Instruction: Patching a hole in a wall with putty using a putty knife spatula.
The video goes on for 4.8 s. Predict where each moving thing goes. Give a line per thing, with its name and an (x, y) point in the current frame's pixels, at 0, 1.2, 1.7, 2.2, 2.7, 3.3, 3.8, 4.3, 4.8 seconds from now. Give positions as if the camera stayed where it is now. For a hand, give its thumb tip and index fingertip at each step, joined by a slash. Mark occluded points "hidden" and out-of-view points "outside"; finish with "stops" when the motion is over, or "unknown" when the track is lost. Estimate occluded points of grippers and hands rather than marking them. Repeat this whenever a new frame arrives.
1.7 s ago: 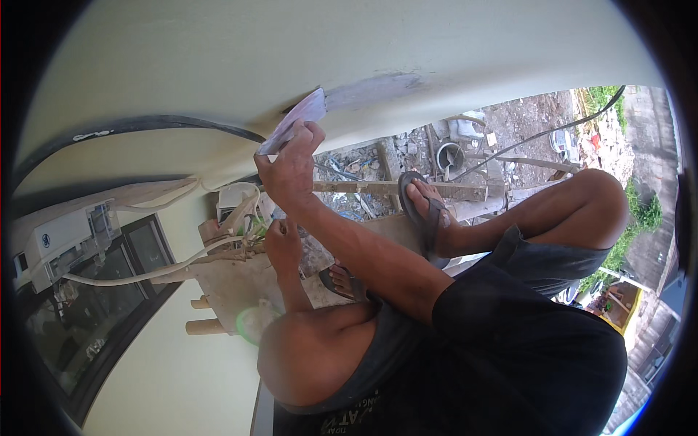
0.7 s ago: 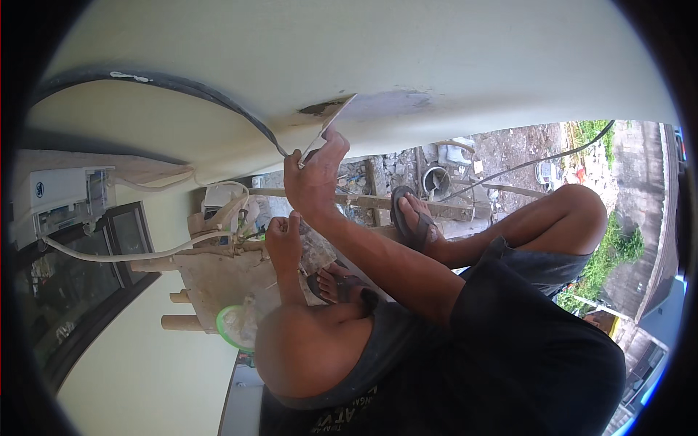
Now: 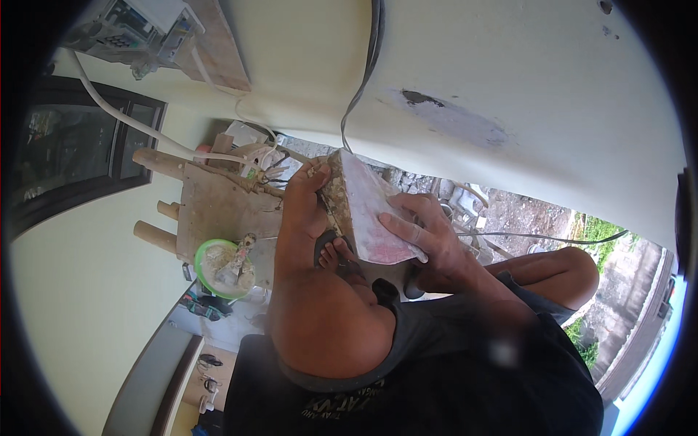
pink plastic putty spreader: (373, 213) (375, 208) (415, 165) (427, 84) (445, 145) (374, 104) (418, 114) (374, 146) (450, 118)
wide rectangular metal scraper: (336, 196) (343, 184) (327, 191) (341, 192) (331, 188) (290, 193) (334, 130) (296, 139) (308, 137)
black electrical cable: (375, 44) (375, 44) (375, 44) (375, 44) (375, 44) (375, 44) (365, 8) (328, 20) (351, 25)
left hand: (326, 165)/(330, 158) (321, 199)/(316, 176) (317, 204)/(334, 186) (325, 204)/(336, 189) (319, 198)/(324, 182) (290, 193)/(293, 182) (354, 96)/(339, 94) (313, 97)/(300, 95) (321, 96)/(307, 93)
right hand: (409, 237)/(389, 211) (417, 207)/(389, 190) (430, 185)/(422, 174) (462, 94)/(455, 91) (415, 153)/(442, 144) (342, 128)/(387, 108) (379, 112)/(412, 112) (367, 150)/(376, 140) (481, 134)/(471, 131)

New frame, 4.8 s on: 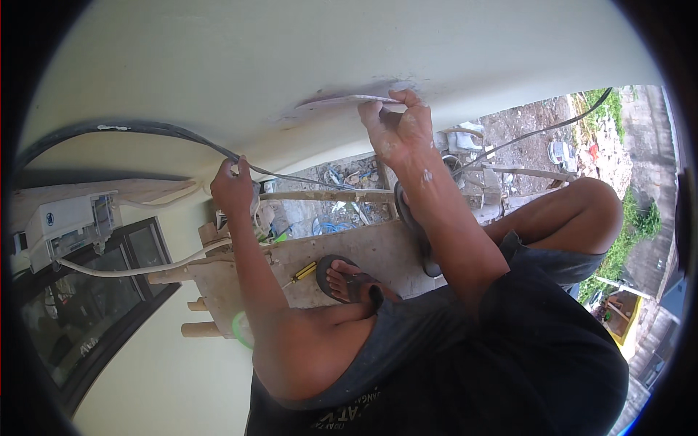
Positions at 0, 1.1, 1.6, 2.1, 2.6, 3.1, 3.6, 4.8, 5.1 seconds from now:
pink plastic putty spreader: (347, 102) (442, 135) (334, 120) (253, 155) (428, 107) (261, 145) (436, 126) (349, 149) (357, 128)
wide rectangular metal scraper: (254, 198) (282, 204) (276, 236) (275, 249) (285, 232) (278, 240) (280, 237) (278, 244) (277, 246)
left hand: (239, 160)/(230, 164) (289, 190)/(286, 196) (281, 221)/(279, 225) (280, 237)/(279, 240) (291, 218)/(290, 224) (284, 226)/(283, 230) (286, 226)/(285, 229) (284, 231)/(283, 233) (283, 234)/(283, 236)
right hand: (388, 93)/(376, 99) (433, 142)/(441, 131) (304, 149)/(338, 120) (247, 190)/(264, 152) (417, 135)/(433, 108) (274, 185)/(275, 145) (426, 138)/(438, 126) (339, 173)/(351, 146) (346, 152)/(363, 126)

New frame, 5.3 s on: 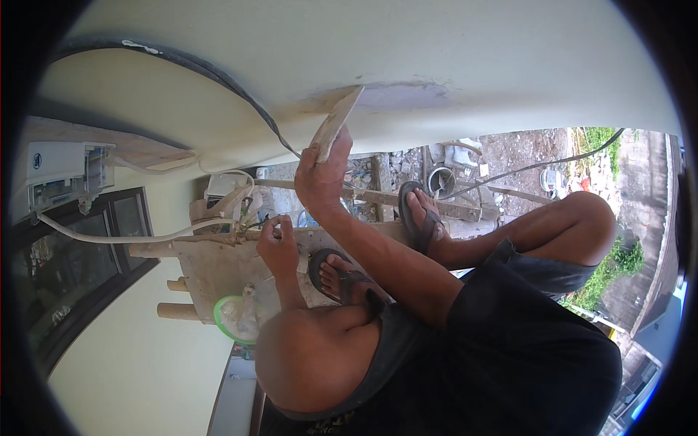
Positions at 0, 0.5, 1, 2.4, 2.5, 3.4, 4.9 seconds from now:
pink plastic putty spreader: (337, 122) (404, 142) (401, 99) (365, 147) (412, 146) (379, 157) (177, 283)
wide rectangular metal scraper: (277, 229) (282, 222) (292, 214) (286, 222) (286, 218) (319, 225) (235, 318)
left hand: (286, 217)/(283, 221) (289, 210)/(287, 212) (300, 203)/(299, 206) (294, 210)/(291, 211) (295, 206)/(294, 209) (287, 213)/(299, 202) (221, 336)/(206, 321)
right hand: (315, 147)/(340, 119) (398, 161)/(406, 143) (360, 108)/(390, 102) (357, 168)/(365, 147) (407, 161)/(419, 144) (404, 179)/(393, 160) (220, 245)/(208, 238)

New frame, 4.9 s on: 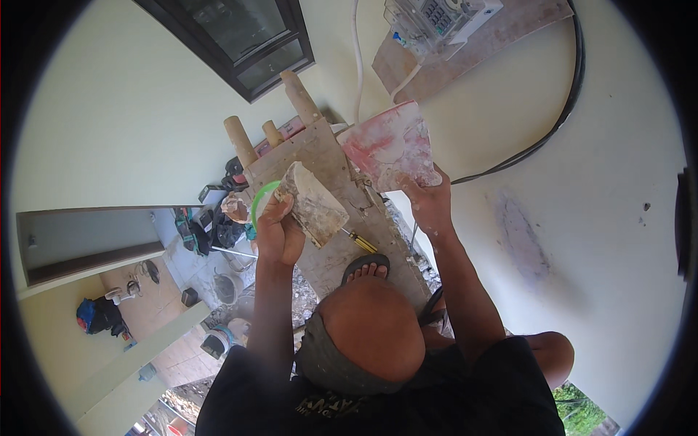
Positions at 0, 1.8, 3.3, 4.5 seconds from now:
pink plastic putty spreader: (390, 147) (334, 230) stops
wide rectangular metal scraper: (312, 204) (222, 220) (246, 221) (281, 186)
putty knife with handle: (289, 207) (289, 207) (300, 213) (369, 171)
left hand: (288, 195)/(290, 173) (224, 223)/(225, 213) (227, 231)/(231, 216) (253, 182)/(262, 166)
right hand: (401, 174)/(399, 159) (293, 191)/(300, 186) (324, 204)/(332, 190) (420, 206)/(408, 173)

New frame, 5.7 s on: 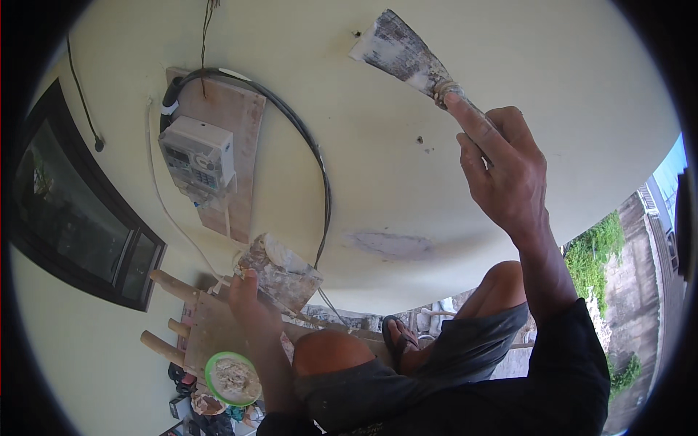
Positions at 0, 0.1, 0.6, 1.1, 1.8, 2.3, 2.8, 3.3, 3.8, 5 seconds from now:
wide rectangular metal scraper: (280, 272) (285, 273) (290, 278) (293, 278) (303, 240) (299, 246) (308, 241) (313, 251) (314, 253) (310, 262)
putty knife with handle: (425, 74) (419, 61) (430, 57) (437, 48) (355, 232) (397, 220) (406, 233) (460, 163) (444, 165) (455, 200)
left hand: (247, 270)/(254, 258) (253, 269)/(257, 257) (260, 272)/(264, 260) (265, 273)/(268, 258) (272, 233)/(289, 208) (268, 240)/(274, 224) (281, 238)/(284, 225) (286, 243)/(292, 228) (287, 244)/(295, 230) (284, 252)/(290, 240)
right hand: (470, 140)/(454, 99) (465, 118)/(447, 79) (481, 107)/(456, 70) (491, 96)/(467, 61) (409, 258)/(387, 232) (455, 243)/(428, 218) (460, 247)/(432, 231) (490, 198)/(478, 178) (458, 213)/(458, 187) (463, 246)/(465, 220)

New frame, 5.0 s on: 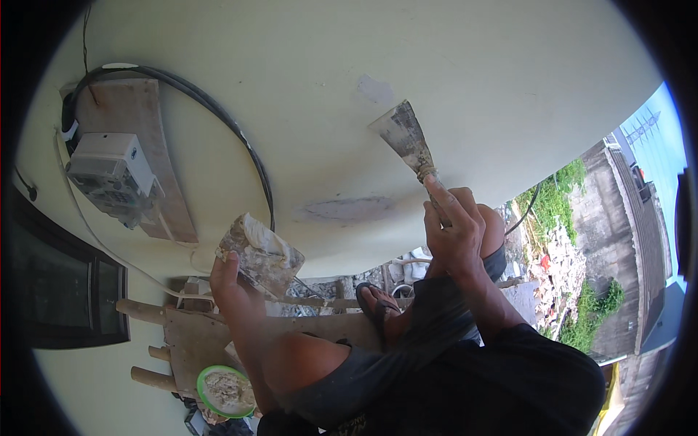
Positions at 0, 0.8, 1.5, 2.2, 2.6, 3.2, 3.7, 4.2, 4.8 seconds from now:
wide rectangular metal scraper: (262, 255) (288, 244) (252, 251) (263, 255) (273, 252) (273, 255) (277, 254) (280, 259) (274, 266)
putty knife with handle: (416, 156) (364, 227) (372, 150) (414, 25) outside outside outside (397, 105) (367, 117)
left hand: (231, 252)/(235, 235) (262, 235)/(272, 215) (226, 250)/(226, 224) (236, 254)/(234, 230) (247, 251)/(247, 231) (247, 253)/(246, 231) (252, 253)/(250, 230) (255, 256)/(255, 237) (252, 262)/(252, 242)
right hand: (433, 206)/(432, 178) (407, 256)/(396, 224) (422, 206)/(401, 172) (487, 96)/(453, 46) outside (416, 28)/outside (436, 23)/outside (420, 181)/(416, 138) (402, 183)/(390, 143)

